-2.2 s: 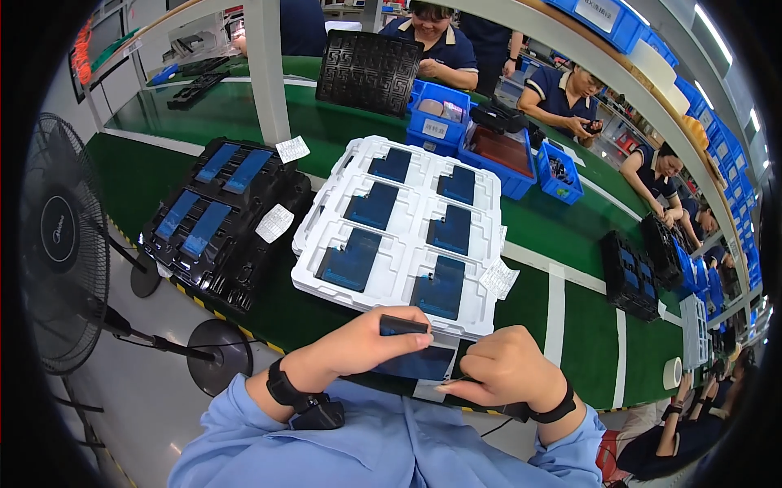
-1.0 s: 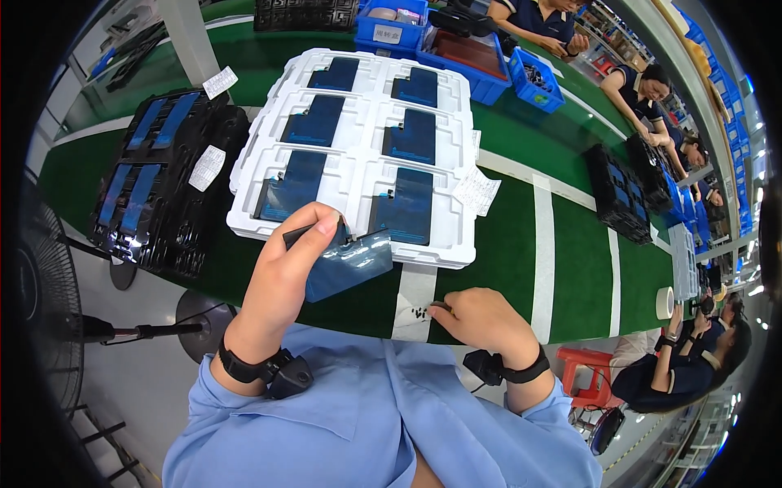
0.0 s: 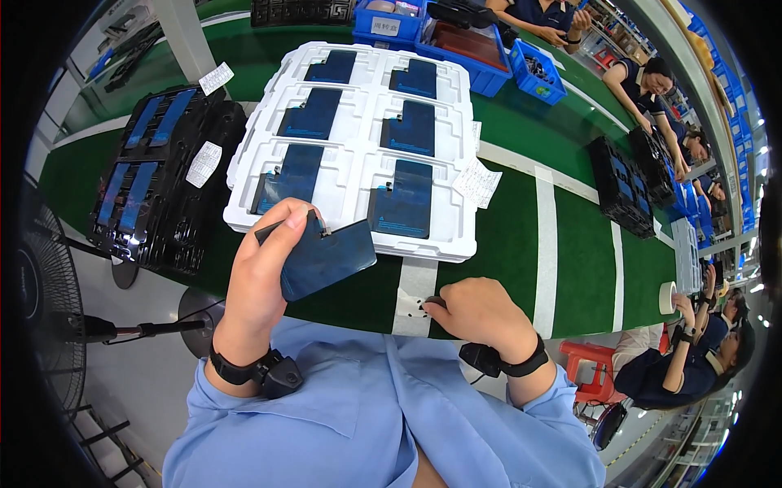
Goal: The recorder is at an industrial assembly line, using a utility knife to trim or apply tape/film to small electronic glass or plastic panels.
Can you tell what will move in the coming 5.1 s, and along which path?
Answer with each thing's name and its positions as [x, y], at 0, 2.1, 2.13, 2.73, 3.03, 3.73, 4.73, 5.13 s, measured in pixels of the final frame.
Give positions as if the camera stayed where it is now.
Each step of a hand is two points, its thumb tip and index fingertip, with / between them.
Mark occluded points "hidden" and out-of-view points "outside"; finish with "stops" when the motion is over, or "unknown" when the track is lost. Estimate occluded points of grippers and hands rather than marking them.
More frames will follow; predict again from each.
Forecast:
dark blue film-covered panel: [332, 67] [332, 67] [332, 67] [339, 60] [332, 62] [324, 211] [323, 264] [343, 308]
yellow and black utility knife: [435, 303] [492, 280] [492, 279] [495, 275] [498, 273] [538, 199] [438, 227] [419, 283]
left hand: [297, 214]/[321, 225] [304, 81]/[291, 73] [306, 77]/[291, 71] [352, 78]/[307, 74] [332, 56]/[313, 61] [314, 154]/[300, 188] [317, 214]/[350, 220] [361, 280]/[374, 287]
right hand: [430, 308]/[454, 311] [478, 279]/[494, 294] [477, 278]/[493, 294] [481, 276]/[480, 283] [487, 274]/[491, 293] [515, 206]/[514, 189] [420, 233]/[425, 229] [389, 312]/[429, 285]

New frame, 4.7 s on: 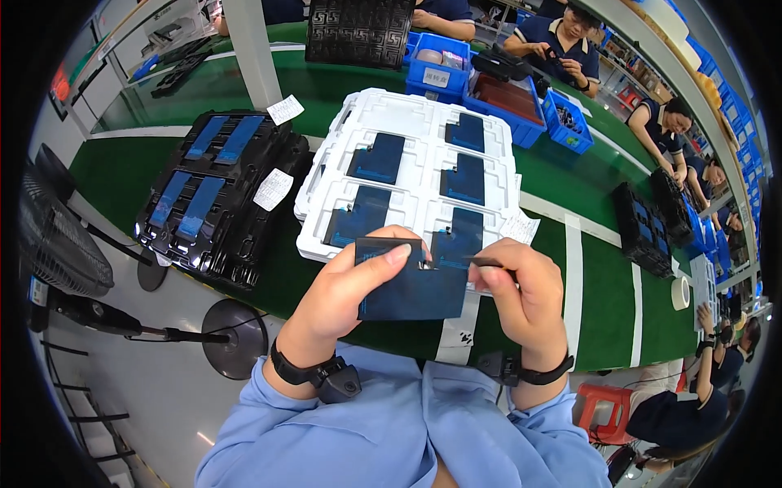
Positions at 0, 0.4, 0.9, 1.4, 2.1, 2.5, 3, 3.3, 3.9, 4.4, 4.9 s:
dark blue film-covered panel: [408, 288] [416, 326] [422, 333] stops
yellow and black utility knife: [494, 265] [474, 310] [475, 323] [474, 320] [478, 321] [479, 324] [477, 318] stops
left hand: [401, 248]/[424, 256] [431, 304]/[437, 312] [446, 318]/[443, 331] [447, 316]/[439, 327] [452, 317]/[446, 332] [450, 320]/[446, 330] [450, 314]/[448, 324] [446, 315]/[444, 324] [442, 312]/[445, 316] [446, 307]/[444, 320] [446, 308]/[444, 323]
right hand: [479, 269]/[483, 266] [448, 333]/[481, 313] [452, 344]/[491, 329] [451, 339]/[489, 327] [456, 340]/[494, 327] [456, 341]/[496, 330] [452, 335]/[497, 324] [452, 336]/[495, 328] [449, 339]/[501, 327] [449, 333]/[498, 321] [453, 333]/[499, 324]

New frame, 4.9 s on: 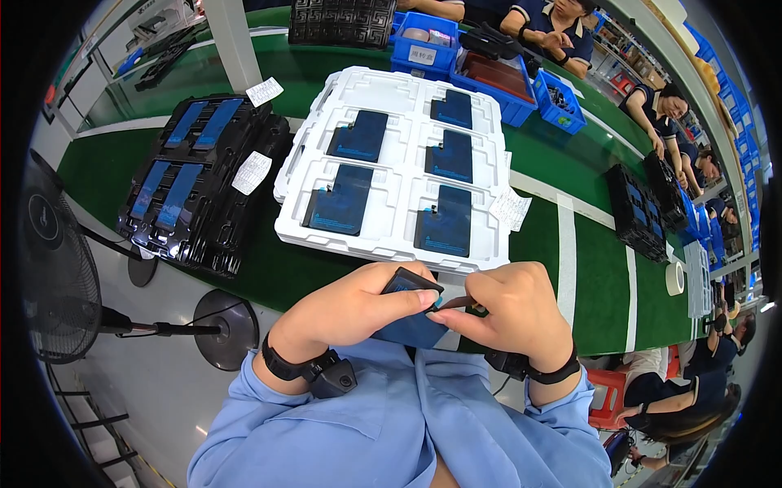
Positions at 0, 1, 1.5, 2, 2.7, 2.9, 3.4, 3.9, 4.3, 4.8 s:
dark blue film-covered panel: [409, 315] [415, 319] [421, 323] [414, 311] [410, 301] [407, 298] [350, 251] [343, 253] [336, 243] [319, 141]
yellow and black utility knife: [464, 301] [469, 310] [473, 309] [465, 307] [448, 303] [446, 313] [475, 321] [459, 313] stops
left hand: [434, 291]/[432, 308] [435, 298]/[443, 301] [439, 314]/[439, 315] [435, 295]/[437, 299] [428, 283]/[435, 283] [428, 277]/[433, 278] [317, 204]/[346, 212] [306, 205]/[335, 214] [292, 204]/[322, 206] [285, 115]/[306, 119]
right hand: [442, 318]/[491, 308] [447, 323]/[495, 313] [450, 325]/[484, 319] [442, 319]/[484, 316] [438, 298]/[484, 307] [434, 303]/[481, 310] [458, 333]/[486, 333] [447, 321]/[481, 323] [455, 316]/[481, 321] [454, 318]/[477, 323]

